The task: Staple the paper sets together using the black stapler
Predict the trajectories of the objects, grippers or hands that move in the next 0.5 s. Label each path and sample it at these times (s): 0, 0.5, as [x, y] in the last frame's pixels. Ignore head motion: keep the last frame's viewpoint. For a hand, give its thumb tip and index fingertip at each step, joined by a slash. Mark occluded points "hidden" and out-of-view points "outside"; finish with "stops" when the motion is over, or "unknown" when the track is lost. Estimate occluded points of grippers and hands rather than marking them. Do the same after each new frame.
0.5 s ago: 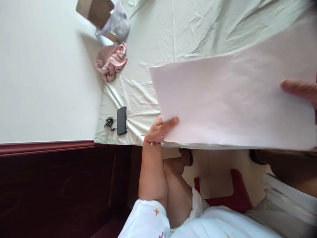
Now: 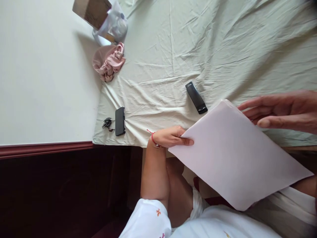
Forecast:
stack of white paper sheets: [237, 153] [248, 144]
left hand: [195, 143]/[192, 151] [200, 131]/[196, 135]

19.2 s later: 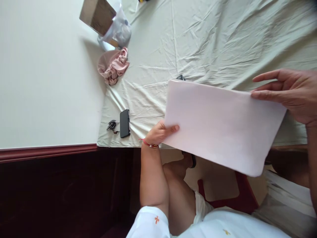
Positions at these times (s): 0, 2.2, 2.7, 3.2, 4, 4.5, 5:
stack of white paper sheets: [222, 126] hidden [241, 129] hidden hidden [224, 107] [224, 109]
black stapler: [181, 78] [186, 86] [185, 87] [186, 86] hidden hidden hidden
left hand: [179, 127]/[182, 126] [178, 104]/[185, 90] [178, 107]/[190, 96] [182, 105]/[191, 94] [163, 94]/[184, 97] [194, 100]/[189, 100] [184, 103]/[183, 104]

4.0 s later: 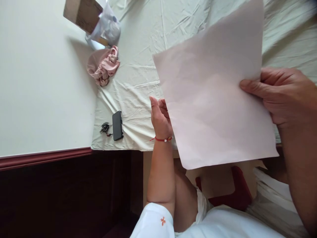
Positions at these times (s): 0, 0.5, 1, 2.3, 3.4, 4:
stack of white paper sheets: hidden [213, 107] [214, 109] [213, 106] [211, 102] [194, 109]
left hand: [150, 95]/[172, 98] [182, 101]/[179, 100] [174, 104]/[173, 105] [166, 106]/[165, 104] [174, 107]/[170, 105] [165, 107]/[160, 108]

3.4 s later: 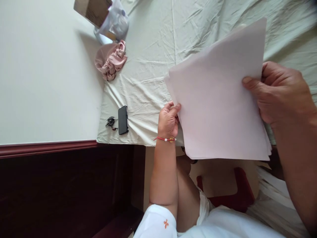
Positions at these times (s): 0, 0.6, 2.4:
stack of white paper sheets: [222, 98] [203, 105] [222, 110]
left hand: [183, 102]/[179, 100] [173, 102]/[168, 103] [183, 102]/[185, 98]
right hand: [241, 81]/[239, 75] [208, 200]/[190, 183] unknown

